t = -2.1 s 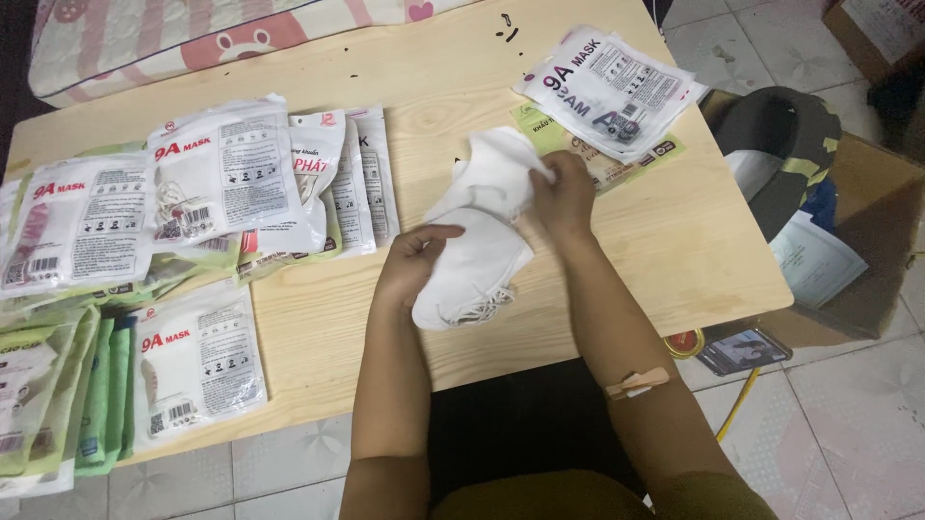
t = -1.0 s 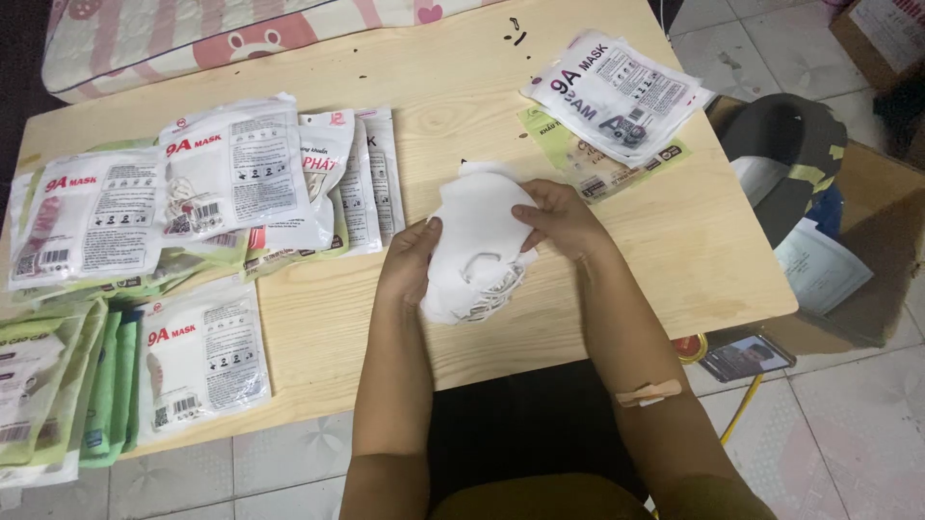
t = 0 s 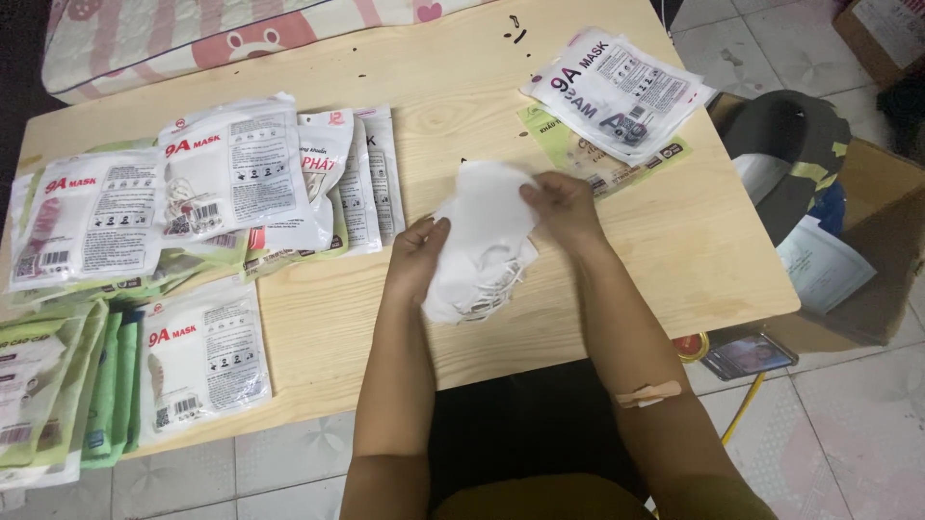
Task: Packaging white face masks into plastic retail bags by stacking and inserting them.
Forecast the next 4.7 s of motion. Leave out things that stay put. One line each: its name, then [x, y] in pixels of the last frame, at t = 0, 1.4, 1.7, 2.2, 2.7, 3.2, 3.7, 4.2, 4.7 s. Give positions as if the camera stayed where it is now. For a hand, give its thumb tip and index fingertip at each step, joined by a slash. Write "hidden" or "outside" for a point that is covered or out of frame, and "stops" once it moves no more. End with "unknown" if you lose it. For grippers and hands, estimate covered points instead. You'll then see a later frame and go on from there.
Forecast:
stack of white face masks: [474, 266] [475, 254] [478, 254] [478, 250] [473, 264] [478, 254] [412, 232] [442, 228] [451, 228]
small pile of white face masks: hidden hidden hidden hidden hidden hidden [500, 259] [521, 192] [505, 181]
white face mask: hidden [506, 163] [550, 152] [478, 228] [508, 200] [479, 238] hidden hidden hidden
left hand: [445, 219]/[451, 225] [429, 219]/[434, 214] [445, 222]/[445, 207] [423, 216]/[436, 215] [430, 215]/[444, 220] [441, 221]/[445, 217] [368, 218]/[375, 204] [398, 214]/[401, 203] [405, 214]/[411, 205]
right hand: [519, 188]/[522, 186] [542, 167]/[544, 162] [586, 149]/[604, 138] [500, 206]/[507, 193] [548, 173]/[545, 173] [503, 200]/[499, 203] [479, 258]/[490, 198] [508, 204]/[532, 146] [559, 160]/[565, 157]

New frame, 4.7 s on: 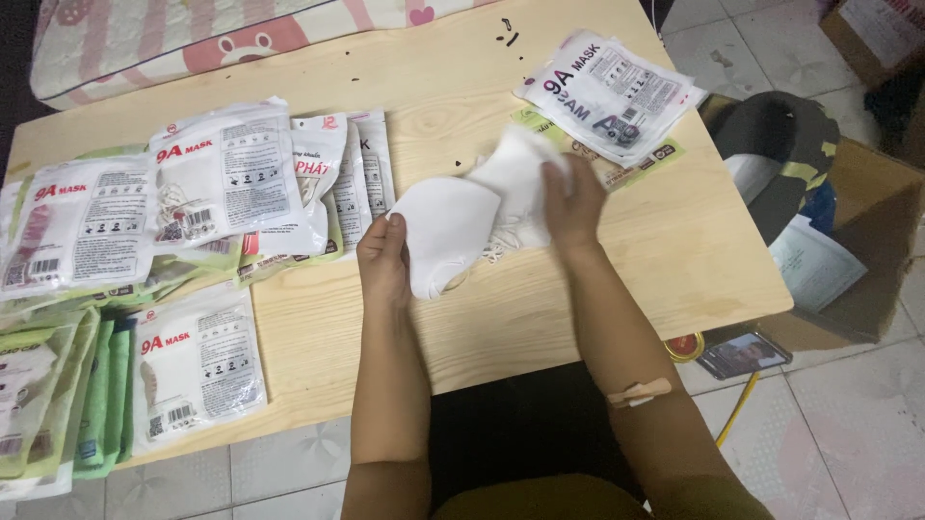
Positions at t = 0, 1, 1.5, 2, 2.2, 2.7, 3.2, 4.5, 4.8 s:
stack of white face masks: [444, 231] [473, 253] [474, 254] [457, 243] [457, 242] [452, 242] [471, 247] [468, 248] [442, 233]
white face mask: hidden hidden hidden [506, 176] [509, 183] [547, 179] [475, 240] hidden hidden
left hand: [397, 217]/[404, 208] [437, 223]/[452, 220] [447, 228]/[453, 216] [415, 224]/[422, 211] [416, 224]/[422, 211] [421, 222]/[427, 211] [432, 222]/[442, 213] [438, 228]/[442, 218] [401, 220]/[405, 209]
right hand: [550, 163]/[556, 159] [486, 224]/[495, 200] [523, 179]/[527, 173] [519, 199]/[540, 154] [529, 181]/[539, 172] [580, 156]/[589, 155] [499, 204]/[503, 198] [501, 199]/[500, 199] [517, 202]/[542, 162]

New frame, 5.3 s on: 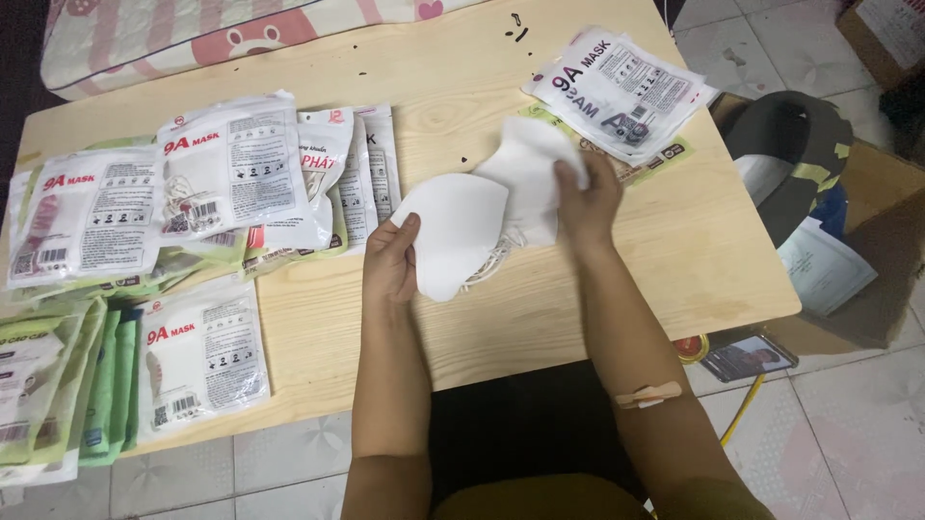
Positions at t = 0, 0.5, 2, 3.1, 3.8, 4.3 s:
white face mask: [532, 170] [519, 205] [469, 236] hidden hidden hidden
left hand: [415, 214]/[419, 205] [424, 217]/[430, 211] [433, 217]/[439, 208] [428, 216]/[432, 212] [396, 218]/[397, 205] [404, 215]/[405, 203]
right hand: [559, 165]/[570, 159] [542, 180]/[556, 165] [513, 193]/[510, 193] [520, 195]/[528, 183] [515, 203]/[537, 164] [574, 162]/[581, 156]

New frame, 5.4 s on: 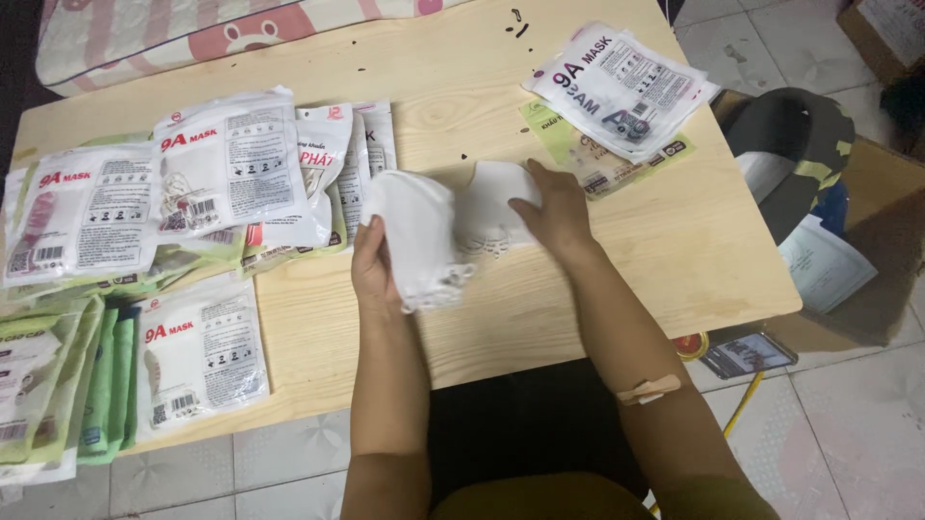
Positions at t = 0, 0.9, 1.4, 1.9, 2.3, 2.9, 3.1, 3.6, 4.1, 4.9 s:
stack of white face masks: [415, 237] [473, 236] [450, 217] [481, 249] [501, 319] [477, 293] [483, 282] [488, 289] [483, 326] [485, 237]
left hand: [378, 219]/[383, 201] [437, 220]/[432, 207] [427, 208]/[422, 183] [460, 229]/[457, 226] [481, 286]/[473, 258] [460, 261]/[485, 243] [465, 268]/[491, 251] [463, 292]/[474, 274] [459, 310]/[453, 284] [464, 226]/[469, 188]
right hand: [514, 201]/[531, 161] [502, 220]/[509, 184] [512, 248]/[514, 228] [551, 211]/[546, 185] [521, 329]/[519, 293] [504, 306]/[520, 269] [508, 307]/[531, 257] [511, 309]/[523, 286] [534, 335]/[520, 283] [477, 262]/[487, 237]

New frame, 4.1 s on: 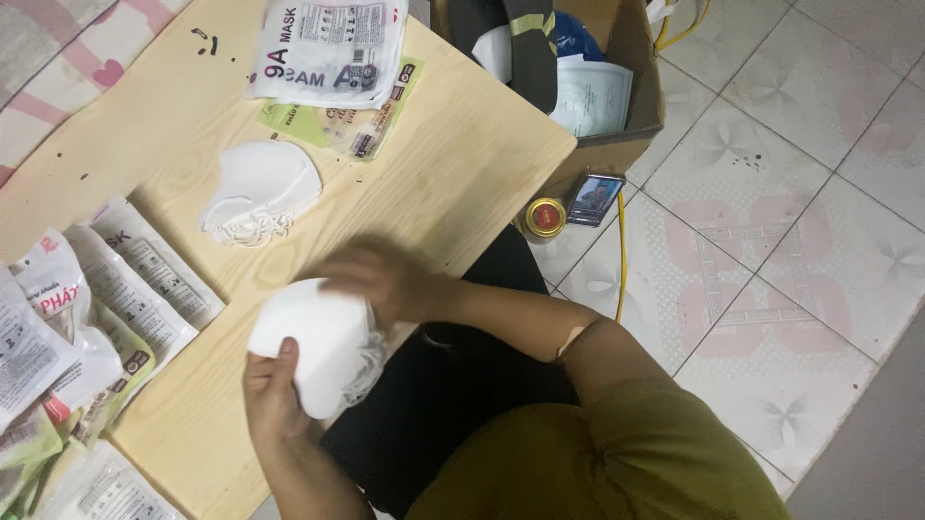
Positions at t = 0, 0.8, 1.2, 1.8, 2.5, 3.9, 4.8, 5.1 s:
stack of white face masks: [318, 344] [254, 271] [287, 297] [276, 298] [282, 301] [275, 300] stops
left hand: [291, 344]/[279, 323] [203, 280]/[201, 240] [216, 274]/[258, 261] [209, 275]/[258, 252] [213, 270]/[262, 249] [210, 267]/[260, 244] [202, 268]/[252, 237] [206, 267]/[256, 237]
right hand: [354, 324]/[321, 286] [270, 294]/[264, 267] [306, 268]/[287, 258] [302, 285]/[279, 265] [295, 306]/[277, 286] [279, 287]/[260, 284] [274, 285]/[243, 262] [276, 285]/[255, 284]

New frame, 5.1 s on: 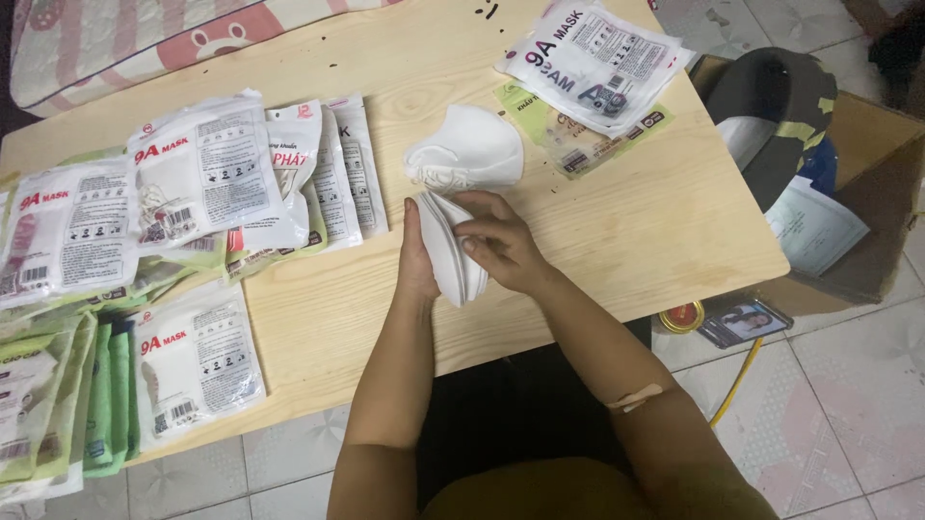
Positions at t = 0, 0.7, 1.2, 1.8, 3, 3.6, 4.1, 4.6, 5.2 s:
stack of white face masks: [449, 247] [450, 246] [452, 246] [451, 244] [453, 241] [465, 201] [455, 198] [478, 212] [409, 182]
left hand: [414, 192]/[454, 187] [413, 194]/[454, 188] [415, 189]/[455, 181] [415, 186]/[458, 182] [410, 201]/[443, 203] [446, 209]/[407, 185] [487, 216]/[446, 196] [479, 228]/[462, 203] [443, 215]/[440, 198]
right hand: [467, 239]/[453, 229] [465, 244]/[455, 222] [458, 253]/[453, 224] [465, 242]/[453, 221] [468, 232]/[456, 199] [498, 197]/[507, 179] [499, 198]/[502, 174] [494, 217]/[496, 184] [608, 139]/[609, 124]

